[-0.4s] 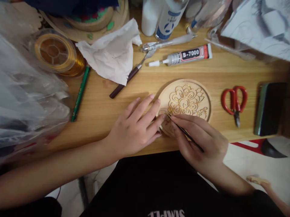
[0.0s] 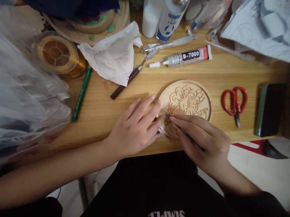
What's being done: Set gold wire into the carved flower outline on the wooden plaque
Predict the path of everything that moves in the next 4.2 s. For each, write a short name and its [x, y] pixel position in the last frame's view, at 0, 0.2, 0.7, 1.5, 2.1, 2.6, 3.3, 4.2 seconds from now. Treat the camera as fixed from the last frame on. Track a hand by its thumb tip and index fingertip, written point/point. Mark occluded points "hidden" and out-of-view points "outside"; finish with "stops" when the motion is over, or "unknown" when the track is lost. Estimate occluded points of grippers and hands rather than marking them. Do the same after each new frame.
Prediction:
black tweezers: [186, 133] [189, 131] [199, 134] [189, 130] [189, 128] [195, 132] [202, 133] [228, 164]
left hand: [158, 130]/[163, 116] [159, 131]/[164, 116] [158, 129]/[160, 110] [157, 128]/[161, 113] [158, 127]/[161, 113] [156, 125]/[162, 115] [165, 143]/[169, 118] [184, 165]/[172, 168]
right hand: [177, 127]/[169, 122] [178, 128]/[173, 120] [182, 129]/[181, 121] [177, 128]/[172, 121] [177, 127]/[171, 122] [179, 131]/[177, 126] [189, 130]/[185, 124] [201, 154]/[209, 152]

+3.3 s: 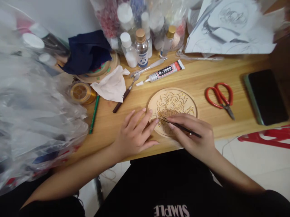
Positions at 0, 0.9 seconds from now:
black tweezers: [181, 127] [203, 148]
left hand: [159, 142]/[158, 120] [148, 143]/[150, 152]
right hand: [172, 126]/[166, 122] [183, 144]/[183, 140]

